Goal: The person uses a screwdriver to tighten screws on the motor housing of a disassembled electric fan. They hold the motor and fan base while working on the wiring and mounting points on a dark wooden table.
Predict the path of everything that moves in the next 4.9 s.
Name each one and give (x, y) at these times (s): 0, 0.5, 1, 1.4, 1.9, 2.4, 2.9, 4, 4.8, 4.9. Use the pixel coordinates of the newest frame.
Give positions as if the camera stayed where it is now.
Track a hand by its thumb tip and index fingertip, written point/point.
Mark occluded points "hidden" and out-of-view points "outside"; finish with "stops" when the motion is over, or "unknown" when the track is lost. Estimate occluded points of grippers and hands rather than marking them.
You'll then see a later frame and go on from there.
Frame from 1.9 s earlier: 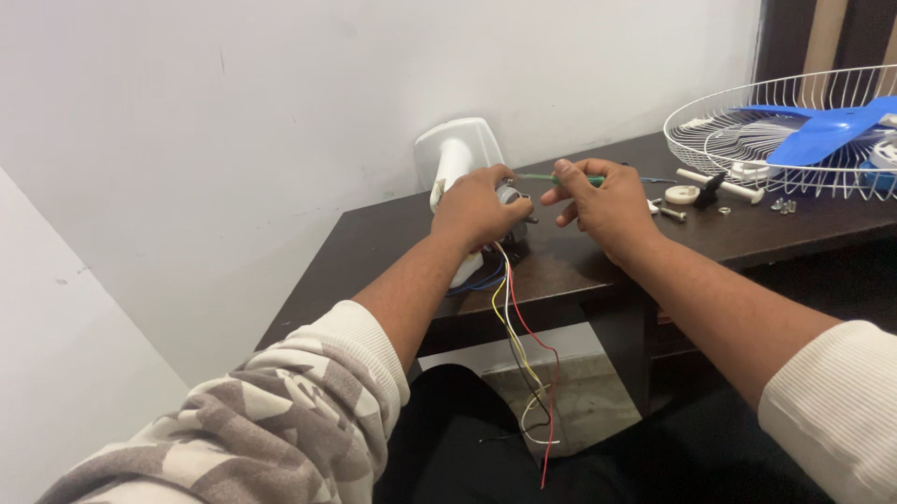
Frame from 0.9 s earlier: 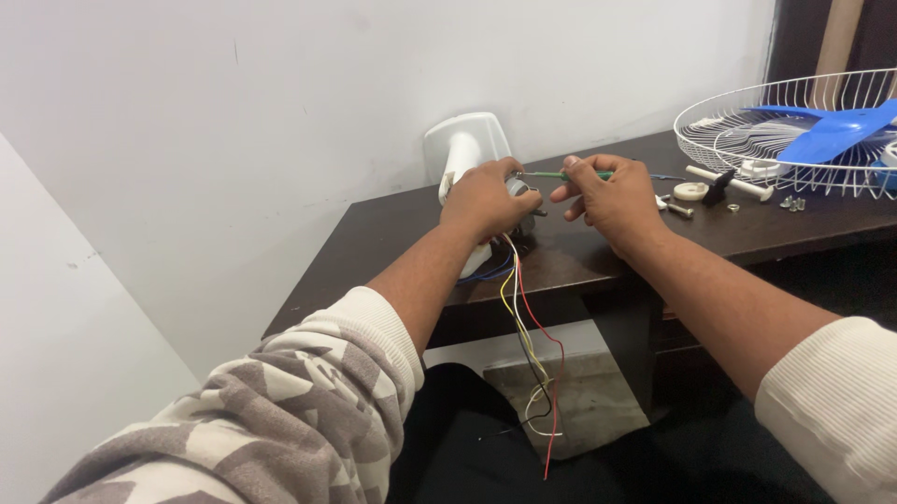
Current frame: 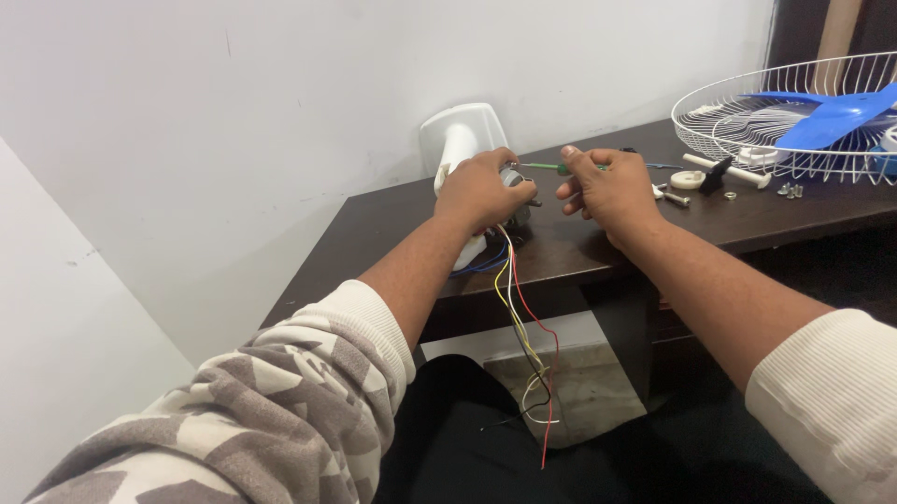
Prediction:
right hand: (565, 151)/(563, 177) (567, 151)/(564, 176) (557, 156)/(561, 171) (547, 173)/(550, 166) (555, 165)/(564, 173) (550, 173)/(559, 167) (558, 153)/(558, 174) (547, 159)/(563, 159) stops

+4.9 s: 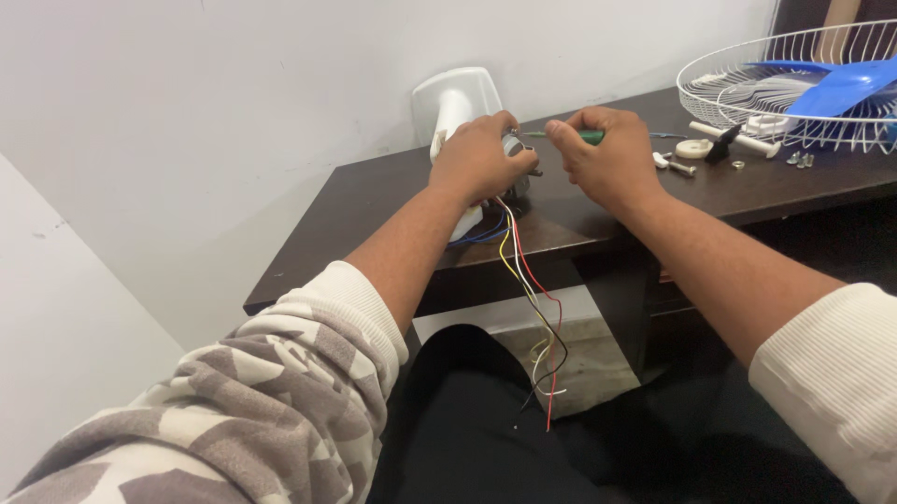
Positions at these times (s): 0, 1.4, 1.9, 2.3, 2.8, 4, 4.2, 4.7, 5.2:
right hand: (549, 126)/(557, 147) (567, 116)/(559, 130) (576, 100)/(564, 127) (575, 96)/(564, 127) (570, 111)/(560, 129) (550, 130)/(560, 127) (557, 116)/(559, 138) (554, 122)/(559, 143) (560, 115)/(567, 142)

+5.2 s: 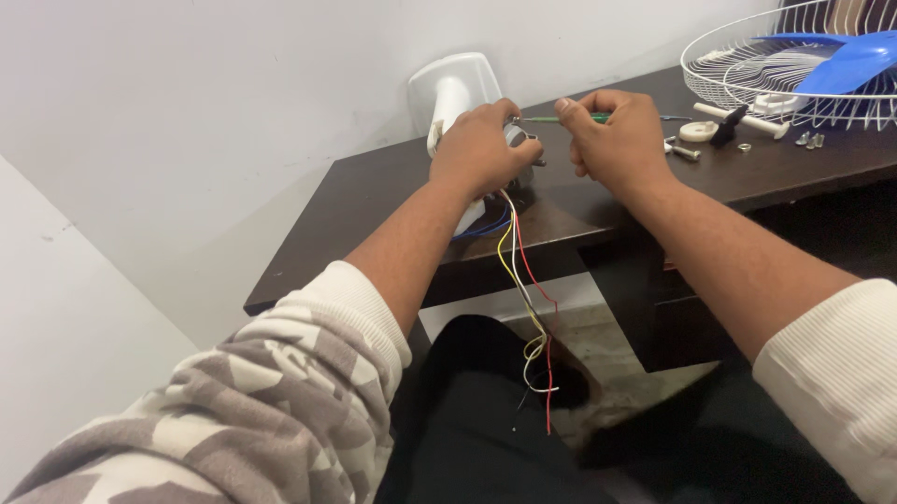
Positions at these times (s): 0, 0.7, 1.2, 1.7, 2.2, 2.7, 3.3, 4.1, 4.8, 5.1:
green screwdriver: (566, 119) (566, 119) (567, 118) (569, 119) (561, 132) (560, 133) (557, 133) (564, 132) (557, 140) (555, 132)
right hand: (559, 104)/(567, 132) (563, 107)/(564, 129) (561, 111)/(569, 122) (559, 120)/(566, 120) (553, 123)/(567, 136) (546, 133)/(561, 135) (556, 118)/(565, 147) (547, 124)/(555, 129) (546, 146)/(544, 140) (557, 123)/(559, 144)

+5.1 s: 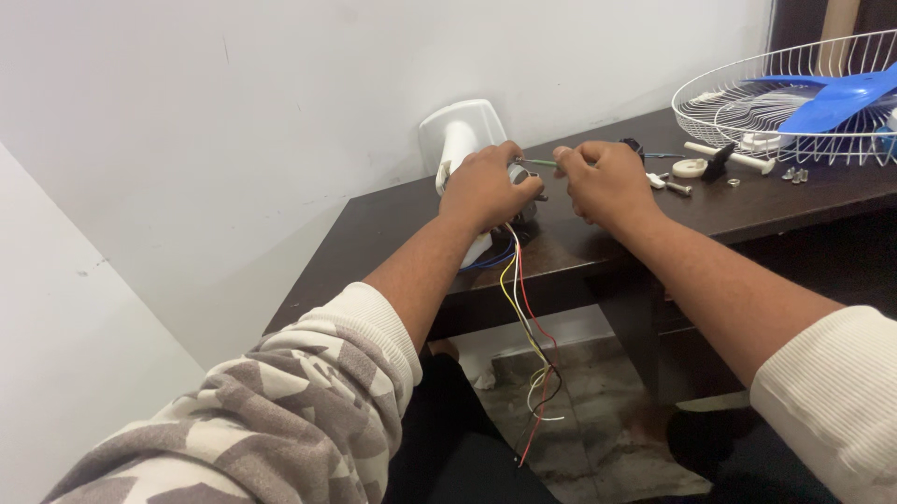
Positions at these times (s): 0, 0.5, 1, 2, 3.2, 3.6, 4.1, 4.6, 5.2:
green screwdriver: (556, 162) (558, 165) (555, 165) (558, 166) (558, 164) (556, 162) (552, 159) (557, 150) (549, 145)
right hand: (557, 155)/(560, 174) (544, 166)/(555, 166) (558, 159)/(563, 177) (551, 164)/(565, 167) (549, 166)/(557, 157) (556, 158)/(559, 167) (552, 152)/(554, 157) (560, 142)/(547, 160) (549, 147)/(551, 151)

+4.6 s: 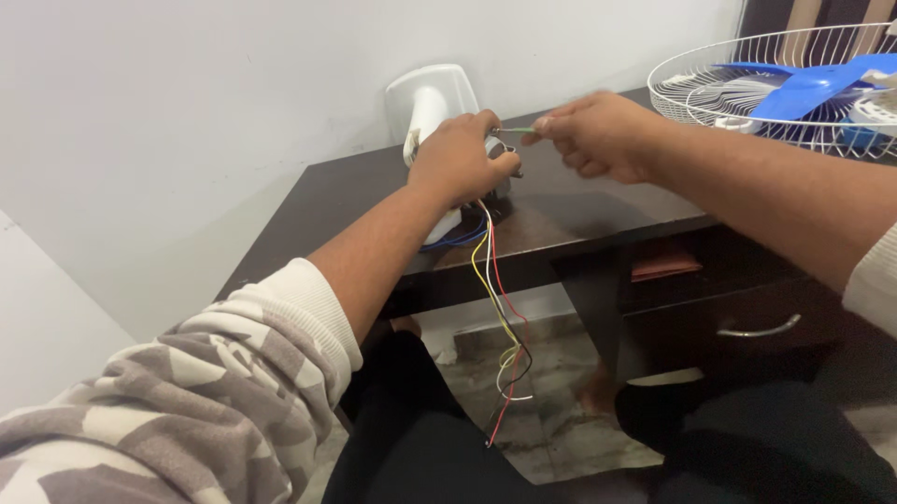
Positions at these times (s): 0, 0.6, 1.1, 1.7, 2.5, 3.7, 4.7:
right hand: (540, 122)/(527, 140) (529, 126)/(531, 131) (530, 119)/(537, 136) (535, 110)/(543, 127) (533, 97)/(541, 115) (533, 107)/(538, 125) (532, 129)/(534, 120)

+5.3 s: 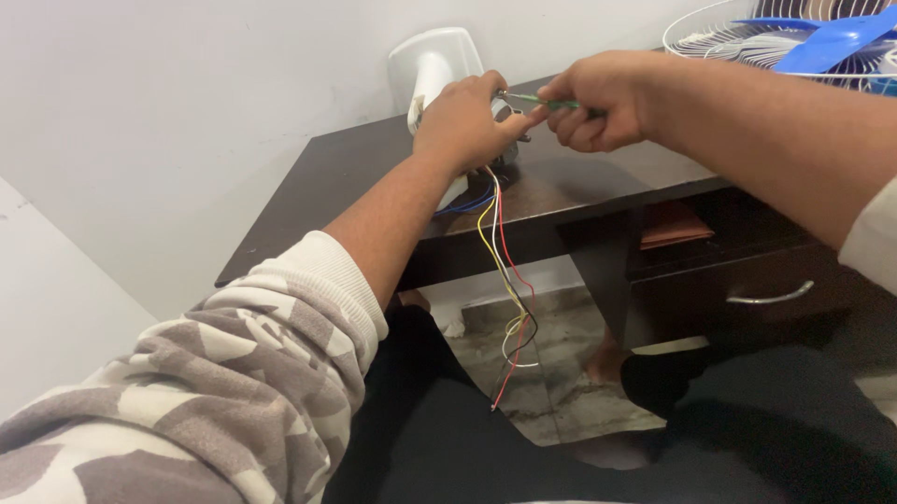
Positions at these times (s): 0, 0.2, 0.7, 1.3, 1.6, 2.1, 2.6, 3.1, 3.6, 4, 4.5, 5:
green screwdriver: (555, 104) (536, 93) (561, 99) (538, 92) (535, 96) (527, 96) (540, 72) (541, 67) (519, 97) (551, 84) (561, 80) (558, 78)
left hand: (529, 119)/(498, 89) (518, 124)/(498, 90) (520, 123)/(500, 88) (521, 127)/(503, 92) (523, 125)/(503, 92) (521, 126)/(502, 93) (523, 130)/(495, 79) (528, 121)/(490, 115) (518, 117)/(470, 98) stops
right hand: (534, 90)/(531, 110) (530, 89)/(531, 108) (539, 83)/(536, 103) (548, 80)/(551, 93) (545, 91)/(532, 110) (530, 97)/(538, 110) (521, 87)/(527, 104) (518, 87)/(527, 101) (538, 96)/(539, 100) (544, 79)/(546, 81) (552, 72)/(552, 90) (547, 57)/(551, 97)

